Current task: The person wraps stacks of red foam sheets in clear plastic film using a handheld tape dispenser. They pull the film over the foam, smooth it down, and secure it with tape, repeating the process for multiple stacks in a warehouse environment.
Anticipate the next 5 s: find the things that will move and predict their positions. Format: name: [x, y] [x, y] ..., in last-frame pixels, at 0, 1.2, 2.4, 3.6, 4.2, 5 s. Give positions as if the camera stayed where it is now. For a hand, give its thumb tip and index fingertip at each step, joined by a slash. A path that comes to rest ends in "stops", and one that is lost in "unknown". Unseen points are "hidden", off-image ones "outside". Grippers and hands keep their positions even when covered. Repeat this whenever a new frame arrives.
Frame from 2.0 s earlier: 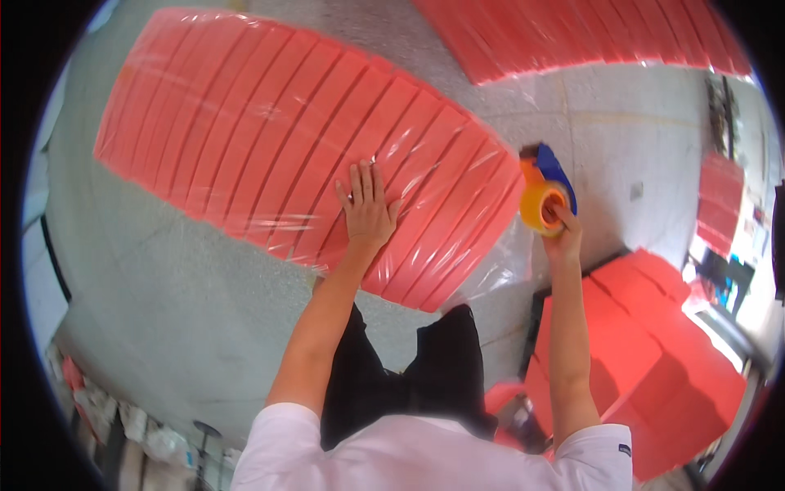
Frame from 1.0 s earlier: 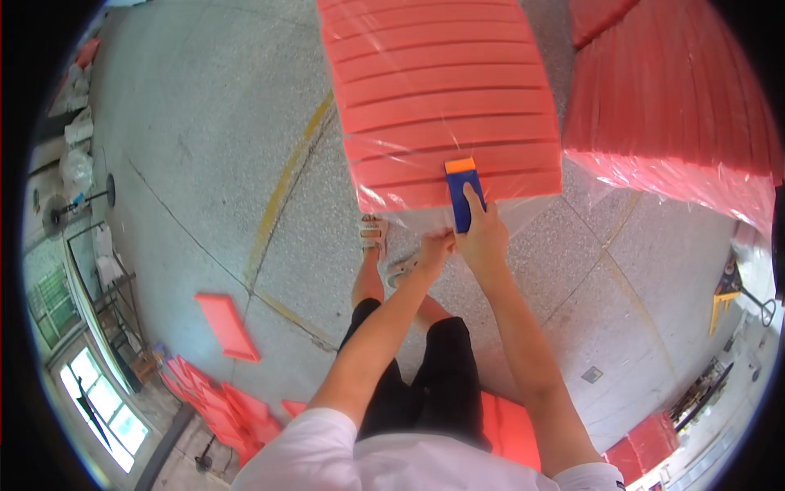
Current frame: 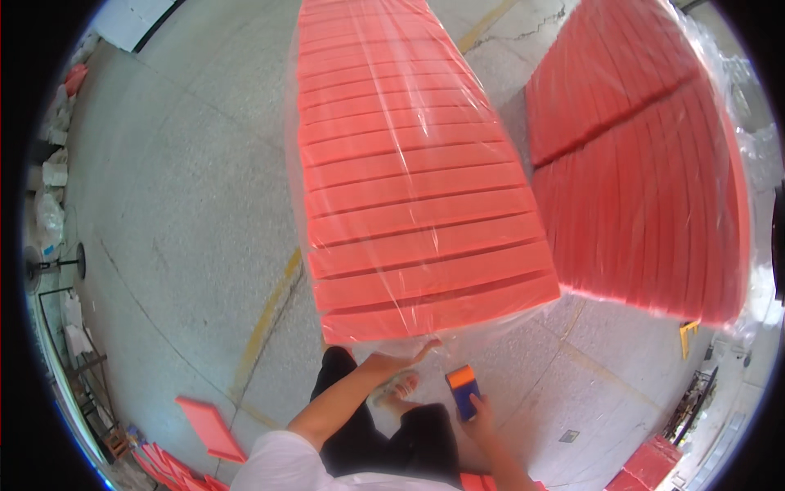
blue and orange tape dispenser: [464, 392] outside outside outside hidden outside
red foam stack in clear film: [411, 184] outside outside outside outside hidden
left hand: [435, 343]/[434, 331] outside outside outside unknown
right hand: [458, 410]/[472, 393] outside outside outside unknown

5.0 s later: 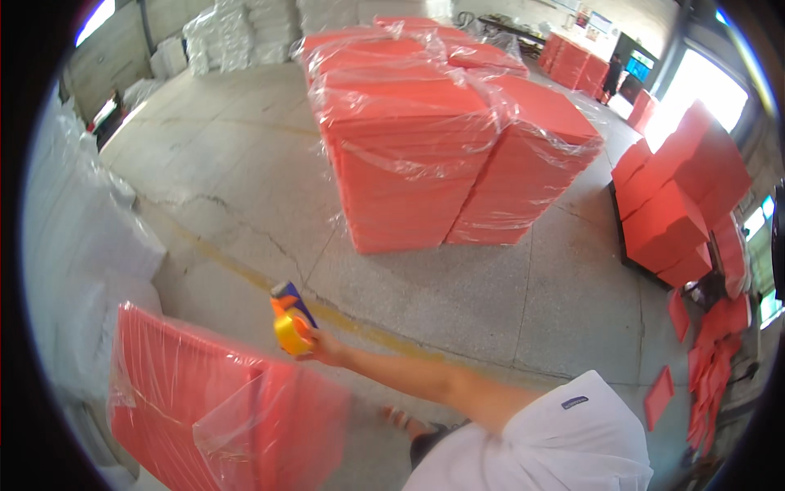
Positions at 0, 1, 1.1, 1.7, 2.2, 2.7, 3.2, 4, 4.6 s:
blue and orange tape dispenser: [293, 319] [626, 229] [633, 207] [620, 125] [605, 115] [623, 103] [677, 128] [695, 183] [692, 179]
red foam stack in clear film: [525, 166] [525, 166] [525, 166] [524, 137] [512, 134] [519, 125] [556, 137] [559, 198] [557, 193]
left hand: [325, 452]/[322, 456] [452, 230]/[444, 226] [485, 181]/[479, 174] [494, 105]/[481, 96] [459, 86]/[453, 89] [468, 47]/[470, 51] [524, 21]/[524, 27] [604, 162]/[604, 148] [594, 166]/[594, 164]
right hand: [303, 329]/[287, 333] [627, 240]/[613, 235] [636, 217]/[622, 212] [624, 131]/[618, 129] [612, 120]/[607, 119] [619, 108]/[615, 102] [674, 131]/[669, 125] [693, 181]/[688, 182] [689, 176]/[685, 177]

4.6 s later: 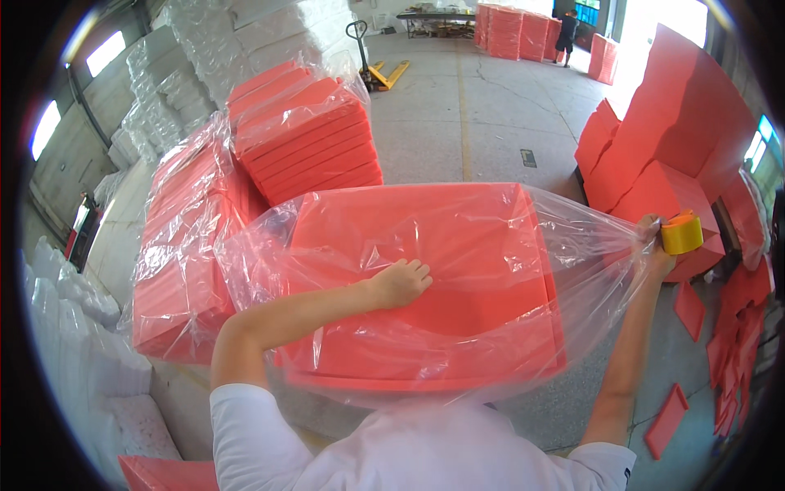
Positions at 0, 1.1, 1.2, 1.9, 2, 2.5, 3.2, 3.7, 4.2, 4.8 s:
blue and orange tape dispenser: [681, 232] [687, 226] [691, 221] [440, 134] [426, 162] [405, 247] [435, 443] [409, 303] [340, 218] [479, 164]
red foam stack in clear film: [423, 288] [420, 288] [419, 287] [426, 289] [417, 292] [412, 304] [415, 293] [421, 287] [396, 284] [417, 293]
left hand: [417, 287]/[419, 283] [415, 292]/[414, 285] [415, 294]/[413, 286] [428, 281]/[421, 281] [418, 279]/[412, 279] [413, 265]/[407, 266] [423, 380]/[430, 344] [265, 303]/[281, 304] [257, 249]/[259, 235] [382, 294]/[379, 284]
right hand: [674, 226]/[665, 228] [683, 229]/[674, 225] [685, 229]/[676, 224] [428, 122]/[448, 121] [408, 146]/[426, 148] [389, 254]/[420, 230] [443, 447]/[455, 427] [417, 322]/[391, 316] [348, 229]/[332, 231] [498, 169]/[487, 155]

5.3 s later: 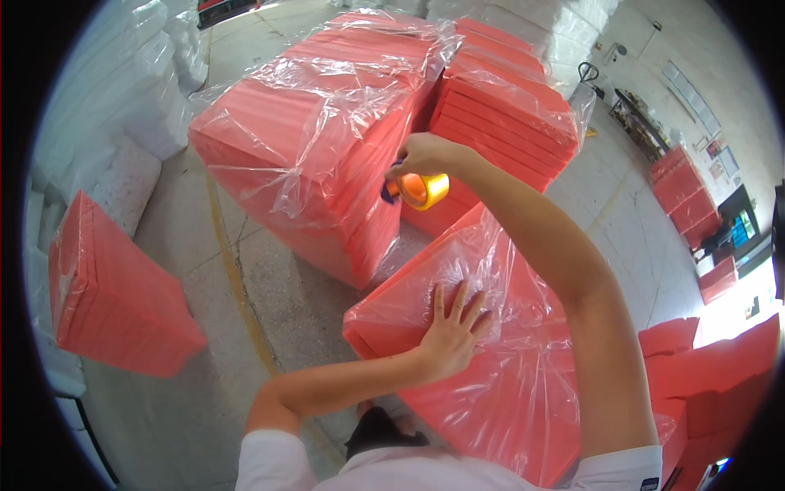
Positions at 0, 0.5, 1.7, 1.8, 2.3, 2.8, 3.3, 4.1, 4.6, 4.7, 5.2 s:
blue and orange tape dispenser: [415, 187] [641, 364] [641, 404] [626, 423] [596, 439] [622, 376] [602, 317] [515, 350] [546, 397] [537, 386] [510, 339]
red foam stack in clear film: [478, 344] [503, 351] [530, 387] [517, 388] [510, 375] [556, 393] [485, 361] [442, 454] [450, 434] [456, 418] [504, 398]
left hand: [479, 348]/[490, 312] [476, 330]/[483, 300] [528, 392]/[519, 387] [517, 396]/[506, 391] [533, 330]/[514, 303] [578, 410]/[594, 377] [440, 440]/[444, 428] [363, 489]/[363, 485] [451, 414]/[441, 393] [432, 399]/[419, 382] [503, 369]/[490, 354]
right hand: [392, 180]/[408, 170] [642, 376]/[639, 340] [643, 412]/[645, 382] [624, 435]/[632, 407] [601, 444]/[602, 427] [626, 383]/[622, 374] [598, 329]/[589, 317] [527, 357]/[500, 346] [546, 403]/[544, 398] [541, 394]/[539, 389] [520, 346]/[522, 334]

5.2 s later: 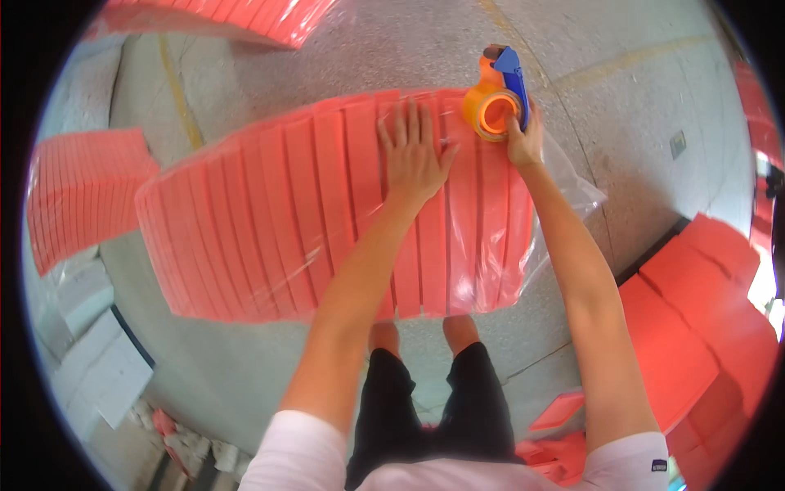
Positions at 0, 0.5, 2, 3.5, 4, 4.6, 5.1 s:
blue and orange tape dispenser: [497, 96] [414, 131] [514, 211] [640, 224] hidden hidden hidden
red foam stack in clear film: [343, 209] [228, 229] [415, 277] [374, 380] [224, 398] hidden hidden
left hand: [461, 148]/[429, 105] [298, 180]/[258, 180] [482, 222]/[448, 229] [589, 232]/[576, 215] unknown
right hand: [514, 115]/[525, 95] [426, 122]/[424, 102] [542, 217]/[515, 202] [638, 236]/[622, 203] unknown

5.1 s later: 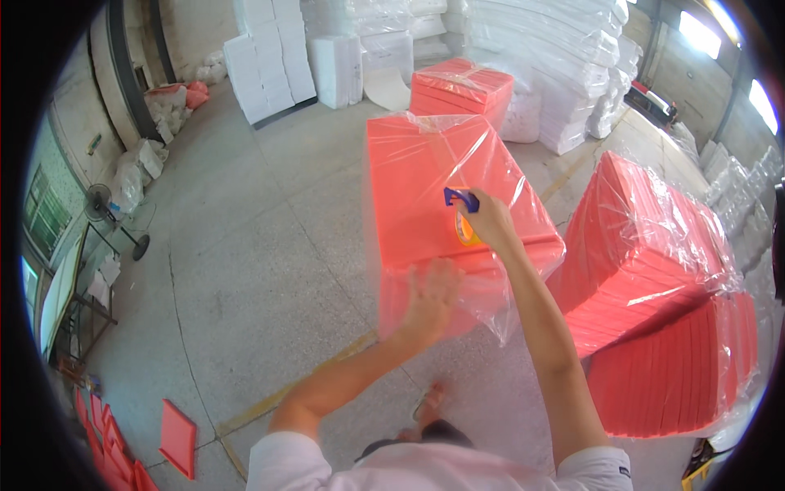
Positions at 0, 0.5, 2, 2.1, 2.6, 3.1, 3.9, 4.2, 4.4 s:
blue and orange tape dispenser: [464, 215] [469, 165] [587, 275] [578, 259] [521, 178] [498, 147] [648, 248] [697, 316] [716, 306]
red foam stack in clear film: [454, 215] [434, 210] [456, 198] [453, 198] [428, 161] [438, 125] [478, 104] stops
red foam stack in clear film: [638, 245] [638, 245] [638, 245] [638, 245] [638, 245] [638, 245] [635, 226] [637, 230] [642, 225]
left hand: [447, 303]/[455, 270] [443, 204]/[437, 203] [429, 185]/[411, 159] [394, 212]/[362, 188] [357, 192]/[351, 183] [374, 143]/[367, 138] [612, 167]/[609, 155] [623, 148]/[621, 151] [637, 141]/[636, 145]
right hand: [461, 204]/[469, 199] [459, 148]/[466, 153] [588, 289]/[578, 272] [579, 269]/[568, 255] [521, 190]/[512, 180] [500, 153]/[492, 150] [646, 254]/[653, 258] [689, 315]/[692, 319] [705, 305]/[708, 307]

